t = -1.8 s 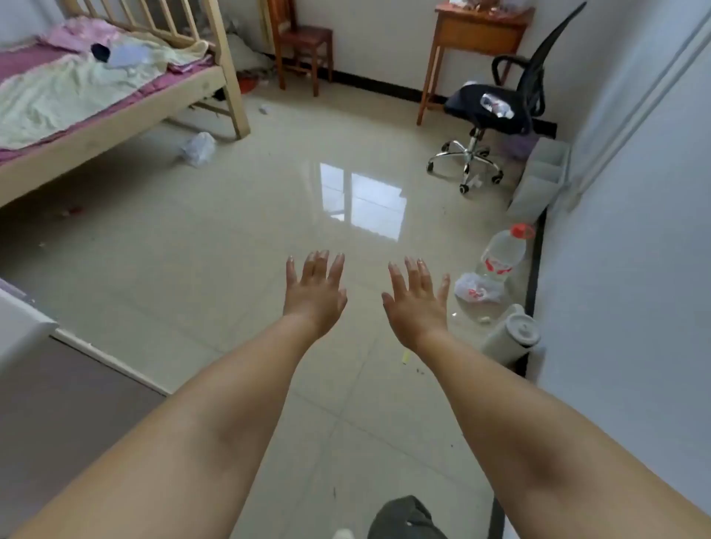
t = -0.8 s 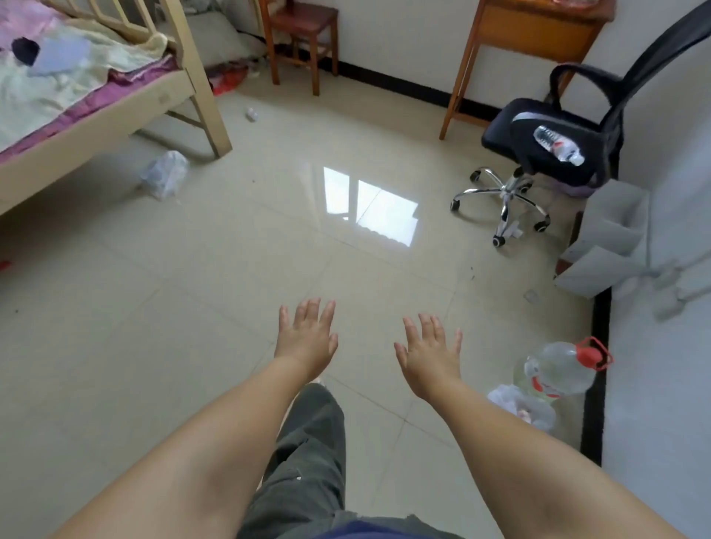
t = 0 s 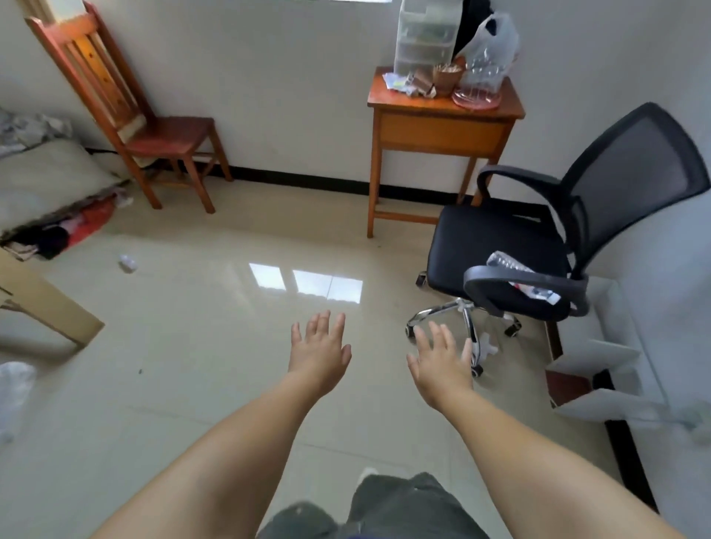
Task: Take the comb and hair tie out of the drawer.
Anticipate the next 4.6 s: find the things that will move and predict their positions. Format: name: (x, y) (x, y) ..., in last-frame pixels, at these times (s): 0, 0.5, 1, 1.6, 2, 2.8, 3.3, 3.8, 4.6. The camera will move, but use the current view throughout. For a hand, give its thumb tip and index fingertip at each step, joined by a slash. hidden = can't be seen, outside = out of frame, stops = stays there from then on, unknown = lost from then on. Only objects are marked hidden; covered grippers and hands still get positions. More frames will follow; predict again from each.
translucent plastic drawer: (427, 32) (427, 32) (427, 32) (428, 34) (427, 43) (428, 63) (428, 63) (428, 63) hidden
teal wide-tooth comb: hidden hidden hidden hidden (426, 32) (425, 45) (423, 51) (430, 37) (251, 102)
beige scrunchie hair tie: hidden hidden hidden hidden (413, 38) hidden hidden (407, 35) (232, 119)
left hand: (345, 341)/(338, 309) (360, 173)/(359, 158) (390, 82)/(388, 72) (404, 17)/(406, 22) (405, 18)/(407, 23) (416, 44)/(416, 39) (411, 52)/(412, 52) (404, 30)/(405, 29) (229, 115)/(231, 112)
right hand: (410, 350)/(418, 324) (405, 178)/(414, 165) (422, 89)/(430, 82) (425, 40)/(422, 38) (422, 53)/(421, 48) (428, 46)/(434, 41) (432, 51)/(435, 51) (434, 39)/(431, 39) (265, 103)/(261, 110)

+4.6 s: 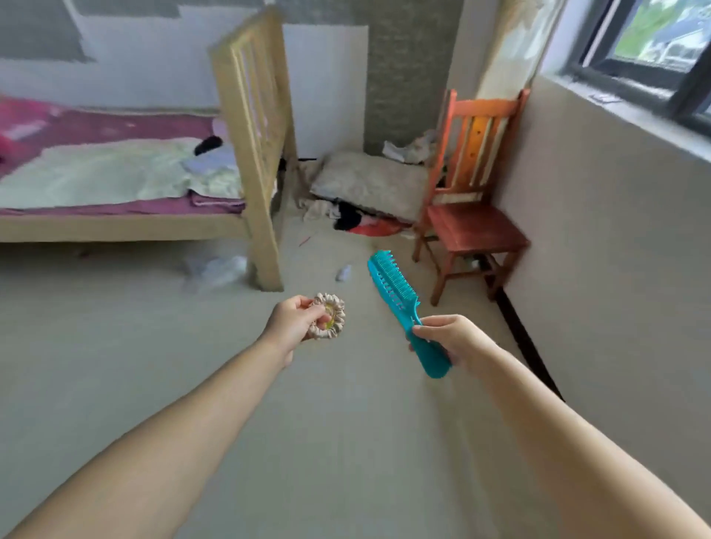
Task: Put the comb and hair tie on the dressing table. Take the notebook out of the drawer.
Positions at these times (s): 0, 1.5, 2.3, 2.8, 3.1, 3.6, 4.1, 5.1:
teal wide-tooth comb: (409, 315) outside outside outside outside outside outside hidden
beige scrunchie hair tie: (325, 316) outside outside outside outside outside hidden hidden
left hand: (322, 311)/(324, 310) outside outside outside outside outside outside outside
right hand: (413, 337)/(407, 334) outside outside outside outside outside outside outside

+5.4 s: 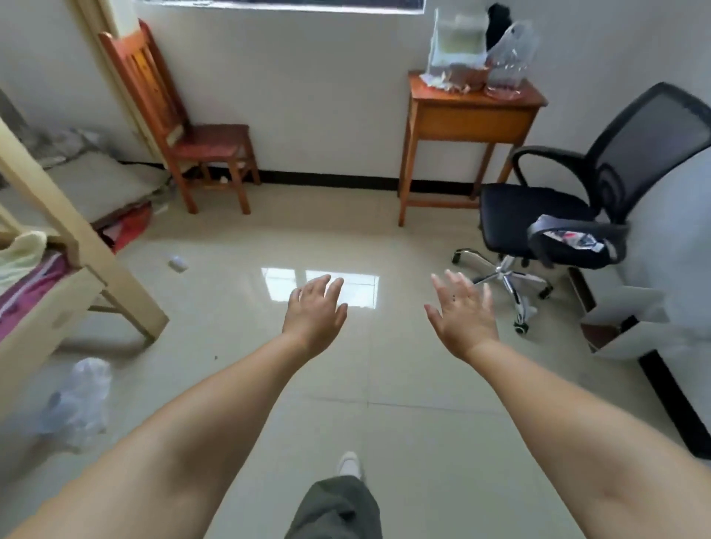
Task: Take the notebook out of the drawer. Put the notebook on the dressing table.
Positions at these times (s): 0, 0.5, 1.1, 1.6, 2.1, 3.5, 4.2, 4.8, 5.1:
green cartoon notebook: (459, 43) (459, 43) (459, 43) (459, 43) (451, 57) (456, 48) (361, 62) (306, 116) (269, 165)
left hand: (342, 304)/(337, 278) (424, 163)/(423, 152) (424, 93)/(420, 88) (435, 61)/(433, 52) (440, 60)/(435, 50) (432, 42)/(429, 49) (362, 65)/(364, 61) (311, 115)/(307, 115) (283, 171)/(278, 169)
right hand: (429, 304)/(435, 275) (479, 171)/(486, 158) (468, 95)/(472, 87) (468, 44)/(471, 43) (463, 47)/(464, 58) (461, 33)/(457, 39) (378, 54)/(372, 60) (310, 98)/(308, 103) (263, 145)/(263, 146)

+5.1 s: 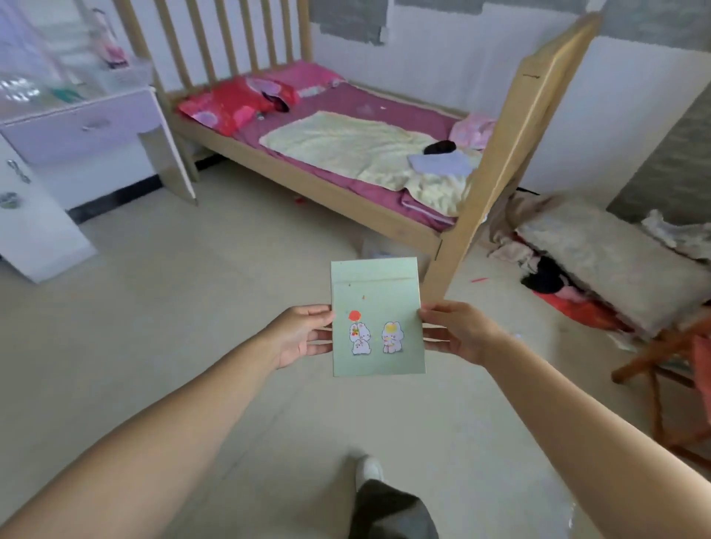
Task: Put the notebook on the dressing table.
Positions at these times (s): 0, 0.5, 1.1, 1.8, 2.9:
green cartoon notebook: (378, 317) (196, 229) (104, 148) (27, 101) (20, 114)
left hand: (336, 316)/(343, 312) (165, 235)/(167, 230) (73, 146)/(75, 148) outside/(4, 101) (4, 107)/outside
right hand: (418, 314)/(413, 313) (220, 213)/(217, 212) (123, 139)/(122, 140) (41, 90)/(41, 93) (30, 107)/(37, 107)

